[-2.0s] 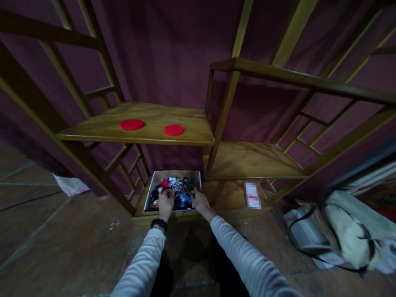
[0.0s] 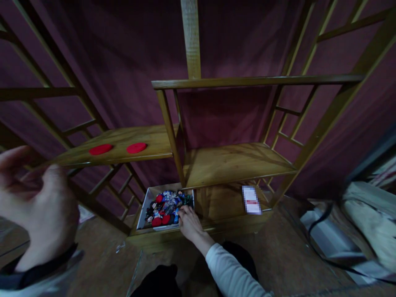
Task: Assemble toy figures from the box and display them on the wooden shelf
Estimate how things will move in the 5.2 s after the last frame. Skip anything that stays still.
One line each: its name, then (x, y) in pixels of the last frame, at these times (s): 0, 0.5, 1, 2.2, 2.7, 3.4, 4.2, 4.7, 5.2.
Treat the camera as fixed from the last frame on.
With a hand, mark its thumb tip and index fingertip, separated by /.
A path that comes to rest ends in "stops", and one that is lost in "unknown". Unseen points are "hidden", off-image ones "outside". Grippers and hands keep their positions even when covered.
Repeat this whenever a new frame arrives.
right hand: (181, 219)/(177, 215) (183, 216)/(177, 214) (181, 218)/(174, 216) (183, 221)/(177, 208) (186, 211)/(176, 201) (185, 217)/(180, 208) (192, 220)/(192, 210) (194, 218)/(193, 218) unknown

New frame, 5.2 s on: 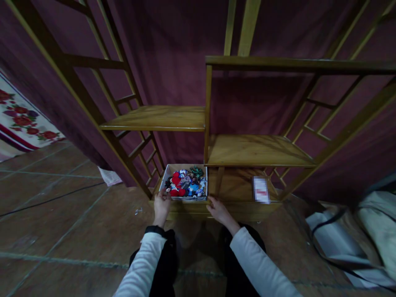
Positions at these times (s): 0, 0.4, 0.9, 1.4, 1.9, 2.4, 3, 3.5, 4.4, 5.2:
green dinosaur-like toy figure: (197, 173) (197, 173) (197, 173) (197, 173) (197, 172) (195, 166) (200, 188) (198, 192) (200, 195) (195, 192)
left hand: (170, 195)/(168, 190) (193, 203)/(192, 200) (197, 197)/(197, 194) (200, 181)/(199, 173) (199, 179)/(200, 176) (200, 176)/(200, 172) (198, 205)/(202, 196) (200, 211)/(206, 203) (191, 197)/(193, 200) (187, 199)/(185, 201)

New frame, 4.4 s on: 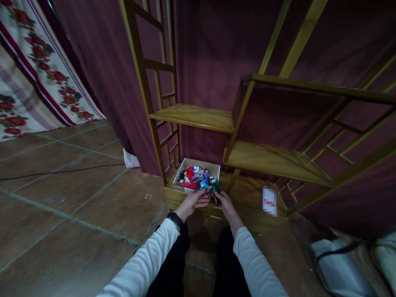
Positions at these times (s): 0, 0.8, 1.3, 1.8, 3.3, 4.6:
green dinosaur-like toy figure: (213, 190) (208, 186) (205, 184) (205, 185) (203, 182) (210, 193)
left hand: (205, 189)/(206, 193) (202, 191)/(199, 192) (204, 195)/(201, 188) (205, 195)/(199, 190) (200, 189)/(196, 186) (209, 210)/(204, 204)
right hand: (216, 193)/(214, 191) (212, 197)/(212, 191) (212, 194)/(212, 189) (211, 194)/(211, 189) (209, 193)/(211, 188) (220, 206)/(219, 198)

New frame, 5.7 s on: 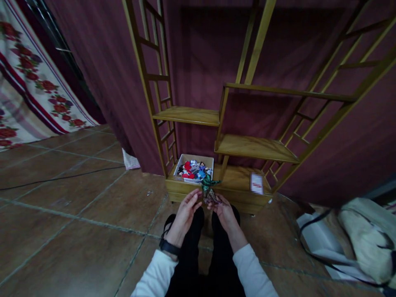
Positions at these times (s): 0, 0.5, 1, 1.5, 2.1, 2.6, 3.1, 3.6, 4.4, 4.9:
left hand: (197, 197)/(199, 191) (202, 200)/(207, 202) (210, 204)/(210, 201) (210, 198)/(206, 196) (209, 198)/(207, 194) (199, 197)/(200, 191) (198, 195)/(200, 189) (205, 196)/(205, 191) (204, 192)/(205, 188) (201, 192)/(205, 188)
right hand: (216, 199)/(214, 195) (210, 205)/(207, 205) (208, 204)/(205, 203) (208, 203)/(208, 197) (208, 200)/(207, 196) (213, 198)/(211, 196) (213, 206)/(210, 203) (216, 197)/(214, 195) (209, 190)/(210, 185) (211, 191)/(212, 183)

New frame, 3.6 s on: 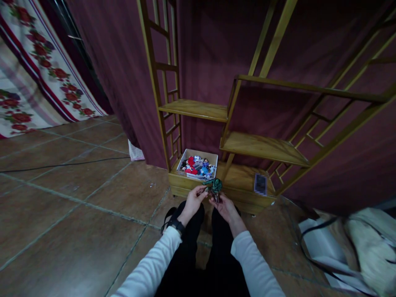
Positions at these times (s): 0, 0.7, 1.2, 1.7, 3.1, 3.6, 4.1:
green dinosaur-like toy figure: (215, 187) (213, 181) (214, 180) (212, 178) (209, 177) (211, 178) (212, 179)
left hand: (208, 193)/(207, 187) (206, 189)/(207, 184) (203, 188)/(207, 185) (208, 186)/(206, 185) (207, 183)/(206, 188) (209, 188)/(207, 188) (209, 189)/(208, 188)
right hand: (218, 195)/(216, 193) (212, 187)/(212, 182) (213, 188)/(215, 181) (213, 187)/(215, 184) (213, 187)/(214, 185) (214, 188)/(217, 184) (215, 186)/(219, 183)

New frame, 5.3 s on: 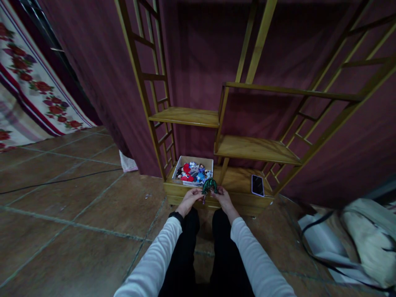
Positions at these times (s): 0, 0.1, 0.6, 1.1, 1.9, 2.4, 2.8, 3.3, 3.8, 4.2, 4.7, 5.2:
left hand: (205, 194)/(203, 193) (203, 193)/(202, 192) (203, 193)/(203, 187) (204, 196)/(204, 189) (204, 194)/(203, 189) (202, 192)/(203, 188) (202, 191)/(203, 189) (201, 191)/(202, 190) (202, 191)/(202, 188) (202, 190)/(199, 186) (203, 191)/(200, 185) (204, 192)/(204, 187)

